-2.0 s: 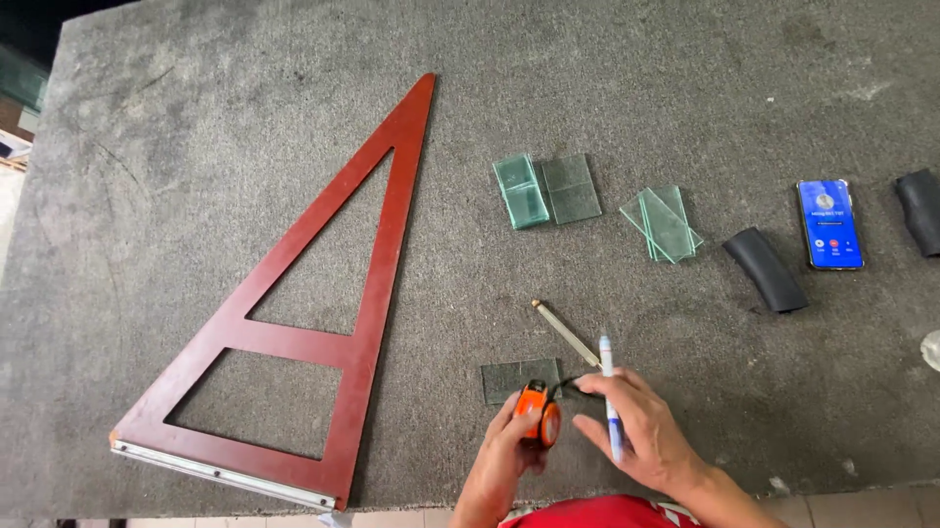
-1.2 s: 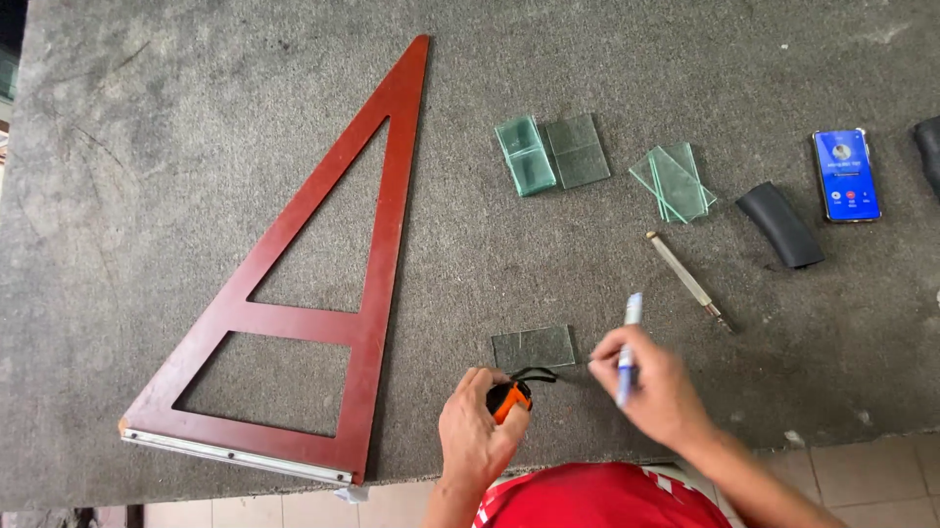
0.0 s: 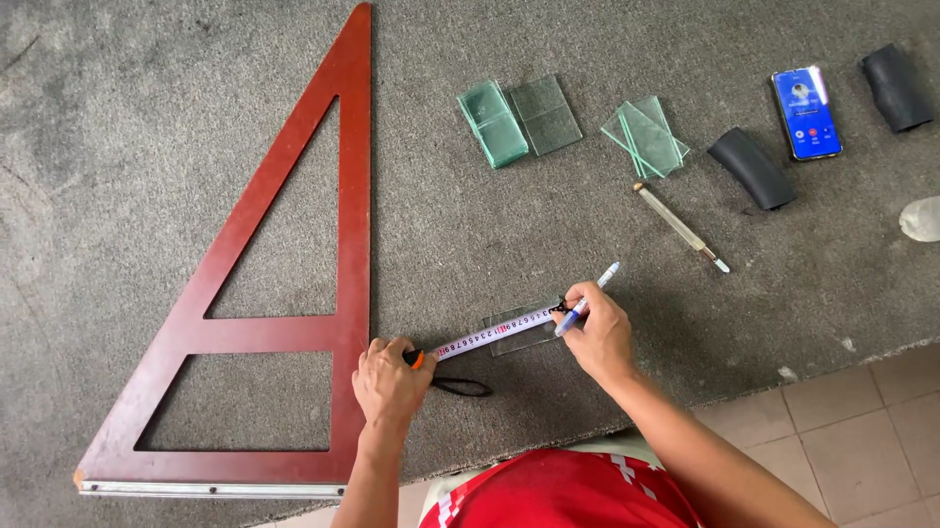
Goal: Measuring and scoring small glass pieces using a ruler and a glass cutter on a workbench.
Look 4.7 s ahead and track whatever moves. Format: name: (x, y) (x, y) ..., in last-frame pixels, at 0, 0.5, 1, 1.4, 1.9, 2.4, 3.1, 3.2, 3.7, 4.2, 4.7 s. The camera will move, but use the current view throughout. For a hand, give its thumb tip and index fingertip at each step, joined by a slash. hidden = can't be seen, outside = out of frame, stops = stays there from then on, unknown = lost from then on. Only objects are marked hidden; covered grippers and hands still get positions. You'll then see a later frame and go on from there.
red triangular set square: (267, 334) (267, 334) (267, 334) (267, 334) (267, 334) (267, 334) (267, 334) (267, 334) (287, 329) (307, 322) (339, 296)
orange and black tape measure: (411, 359) (412, 359) (412, 355) (412, 355) (414, 356) (522, 378) (664, 286) stops
white and blue marker pen: (587, 299) (600, 348) (583, 352) (578, 348) (597, 347) (654, 308) (680, 287) stops
brass-tipped glass cutter: (680, 227) (680, 227) (680, 227) (680, 227) (680, 227) (680, 227) (680, 227) (680, 227) (680, 227) (657, 222) (616, 301)
small rectangular glass piece: (523, 327) (523, 327) (523, 327) (523, 327) (523, 327) (523, 327) (523, 327) (523, 327) (514, 334) (470, 342) (470, 342)
left hand: (434, 360)/(413, 358) (430, 359)/(411, 356) (432, 355)/(410, 352) (432, 355)/(411, 353) (432, 356)/(411, 354) (519, 335)/(520, 370) (502, 373)/(476, 343) (434, 442)/(401, 380) (330, 490)/(292, 440) (398, 484)/(373, 428) (417, 457)/(393, 401)
right hand: (553, 319)/(568, 303) (573, 345)/(564, 327) (549, 341)/(544, 335) (546, 339)/(541, 333) (555, 336)/(550, 332) (657, 321)/(676, 303) (719, 294)/(717, 273) (677, 320)/(669, 302) (553, 350)/(541, 305) (656, 239)/(676, 223) (601, 336)/(599, 342)

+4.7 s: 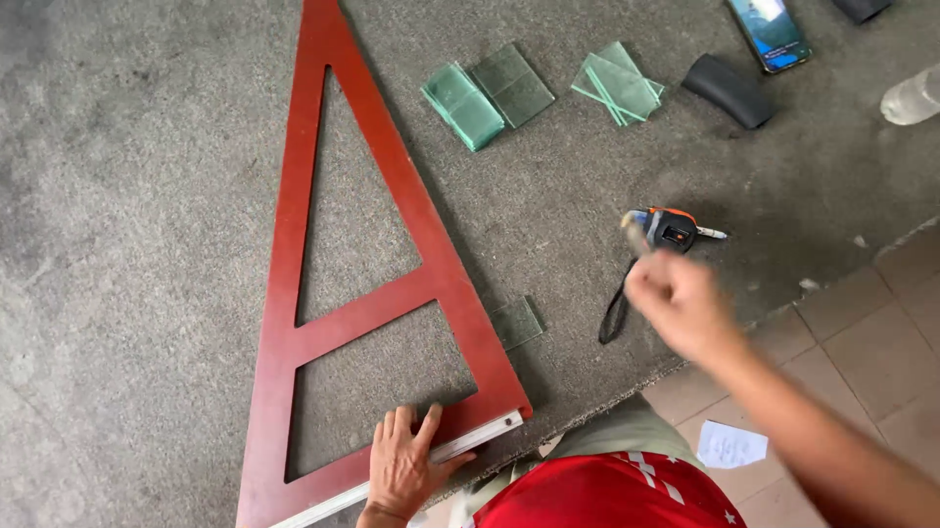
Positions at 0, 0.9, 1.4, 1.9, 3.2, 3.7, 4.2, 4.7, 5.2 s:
red triangular set square: (363, 312) (367, 317) (364, 315) (357, 318) (343, 314) (338, 313) (335, 317) (337, 323) (313, 386)
brass-tipped glass cutter: (643, 249) (541, 369) (540, 369) (575, 365) (538, 359) (509, 354) (508, 359) (567, 349) (568, 308)
left hand: (474, 454)/(437, 406) (487, 446)/(440, 403) (486, 445)/(443, 401) (508, 432)/(472, 358) (504, 426)/(472, 385) (498, 428)/(469, 400) (497, 430)/(467, 407) (498, 426)/(462, 395) (476, 489)/(444, 488)
right hand: (632, 287)/(631, 294) (535, 399)/(534, 410) (532, 398)/(529, 404) (563, 371)/(551, 380) (517, 340)/(519, 337) (500, 340)/(508, 343) (499, 339)/(509, 344) (549, 334)/(550, 341) unknown

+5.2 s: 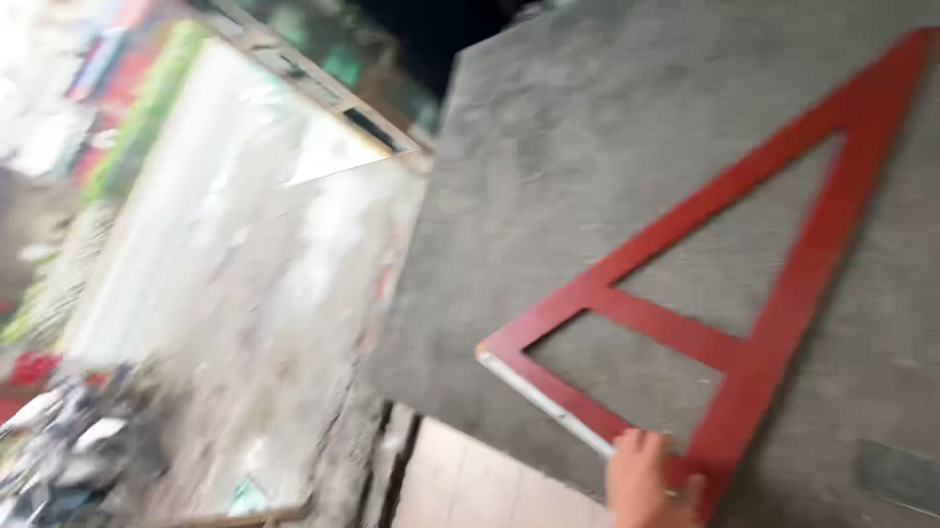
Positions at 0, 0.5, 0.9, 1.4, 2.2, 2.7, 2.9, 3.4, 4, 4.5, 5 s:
red triangular set square: (668, 327) (678, 284) (678, 284) (678, 284) (678, 284) (635, 280) (685, 311) (703, 322) (703, 316) (695, 307) (686, 300)
small rectangular glass piece: (896, 474) (860, 518) outside outside (853, 491) (824, 445) (840, 442) (843, 427) stops
left hand: (683, 526)/(659, 495) (741, 400)/(714, 365) outside outside (719, 402)/(713, 349) (582, 429)/(588, 377) (667, 488)/(661, 426) (700, 503)/(686, 437) (701, 505)/(691, 426) (764, 524)/(770, 416) (766, 525)/(776, 415)

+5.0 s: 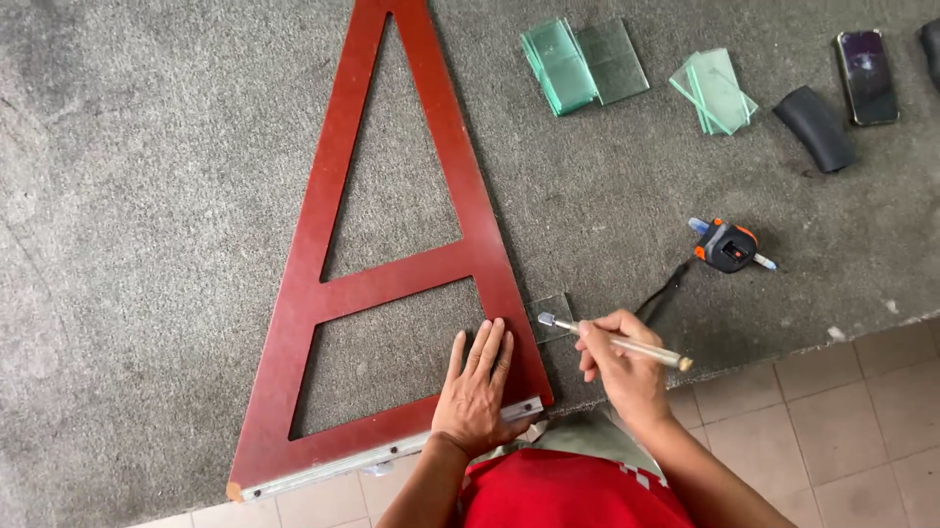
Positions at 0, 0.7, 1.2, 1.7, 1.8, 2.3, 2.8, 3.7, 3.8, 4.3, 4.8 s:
red triangular set square: (392, 279) (392, 279) (392, 278) (396, 275) (396, 276) (399, 277) (306, 293) (408, 140) stops
brass-tipped glass cutter: (617, 340) (592, 333) (584, 339) (567, 347) (564, 349) (615, 379) (605, 237) stops
small rectangular glass piece: (548, 318) (548, 318) (548, 318) (548, 318) (548, 318) (548, 318) (548, 318) (617, 410) (606, 417) (612, 395) (631, 428)
left hand: (533, 421)/(507, 332) (535, 418)/(508, 330) (535, 416)/(509, 330) (536, 415)/(509, 329) (536, 413)/(510, 328) (533, 415)/(506, 332) (394, 447)/(357, 399) (658, 351)/(672, 304) (660, 353)/(675, 307) (664, 347)/(683, 303) (684, 434)/(704, 371)
right hand: (580, 336)/(581, 336) (564, 330)/(559, 320) (552, 326)/(549, 319) (544, 328)/(552, 331) (543, 328)/(551, 332) (579, 351)/(582, 353) (542, 301)/(544, 269) (680, 424)/(639, 411) (676, 424)/(634, 408) (668, 416)/(622, 404) (642, 440)/(633, 436)

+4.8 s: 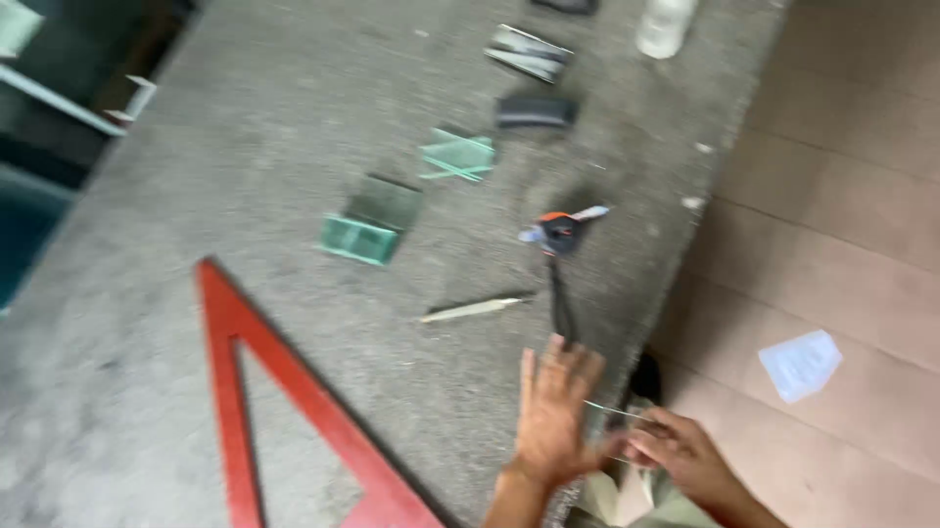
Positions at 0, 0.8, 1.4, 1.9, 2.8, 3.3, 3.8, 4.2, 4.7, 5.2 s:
orange and black tape measure: (557, 232) (557, 232) (557, 232) (531, 230) (574, 137) (519, 181) (532, 307) (551, 483) (489, 494) (426, 477)
white and blue marker pen: (574, 220) (556, 250) (599, 185) (556, 242) (541, 285) (535, 177) (565, 277) (602, 403) (589, 357) (548, 330)
small rectangular glass piece: (614, 434) (313, 264) (321, 204) (306, 252) stops
small rectangular glass piece: (458, 154) (458, 154) (458, 154) (435, 162) (505, 385) (439, 390) (475, 376) stops
left hand: (619, 422)/(591, 358) (318, 290)/(322, 288) (359, 234)/(285, 260) (424, 181)/(419, 153) (515, 406)/(470, 378) (469, 430)/(415, 413) (506, 359)/(488, 337) (556, 488)/(544, 469) (506, 477)/(499, 481) (451, 460)/(435, 472)
right hand: (631, 434)/(624, 437) (592, 236)/(584, 230) (595, 196)/(590, 182) (545, 254)/(524, 227) (508, 294)/(510, 290) (544, 190)/(534, 157) (489, 407)/(477, 393) (565, 443)/(576, 429) (549, 390)/(558, 369) (514, 332)/(519, 327)

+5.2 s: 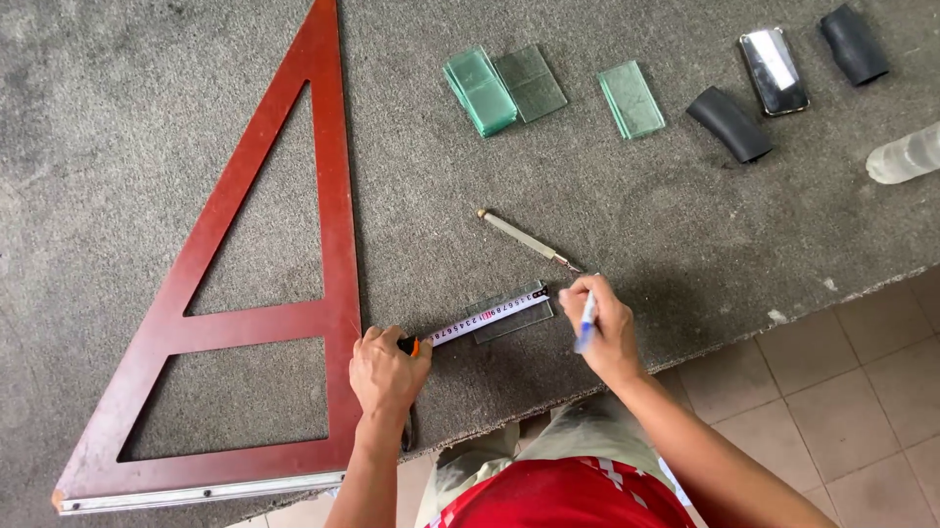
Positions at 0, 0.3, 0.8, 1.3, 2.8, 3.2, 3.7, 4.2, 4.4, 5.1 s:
red triangular set square: (250, 327) (250, 327) (250, 327) (250, 327) (250, 327) (250, 327) (250, 327) (250, 327) (240, 343) (324, 318)
orange and black tape measure: (408, 346) (408, 345) (411, 343) (412, 347) (499, 340) (627, 313) (625, 288) (622, 265) stops
white and blue marker pen: (587, 318) (594, 331) (571, 315) (568, 315) (675, 296) (692, 219) (672, 180) stops
brass-tipped glass cutter: (529, 241) (529, 241) (529, 241) (529, 241) (529, 241) (529, 241) (509, 209) (542, 241) (527, 298) (531, 369)
small rectangular glass piece: (510, 311) (510, 311) (510, 311) (510, 311) (510, 311) (510, 311) (510, 311) (510, 311) (489, 326) (488, 316)
left hand: (427, 348)/(406, 346) (423, 343)/(406, 341) (427, 343)/(409, 340) (428, 345)/(409, 342) (507, 313)/(484, 331) (651, 308)/(604, 311) unknown
right hand: (564, 299)/(569, 298) (560, 315)/(551, 307) (528, 314)/(530, 313) (528, 313)/(527, 311) (654, 272)/(652, 263) (698, 234)/(705, 220) (526, 232)/(520, 209) (547, 277)/(549, 274) (539, 321)/(546, 318) (520, 382)/(536, 398)

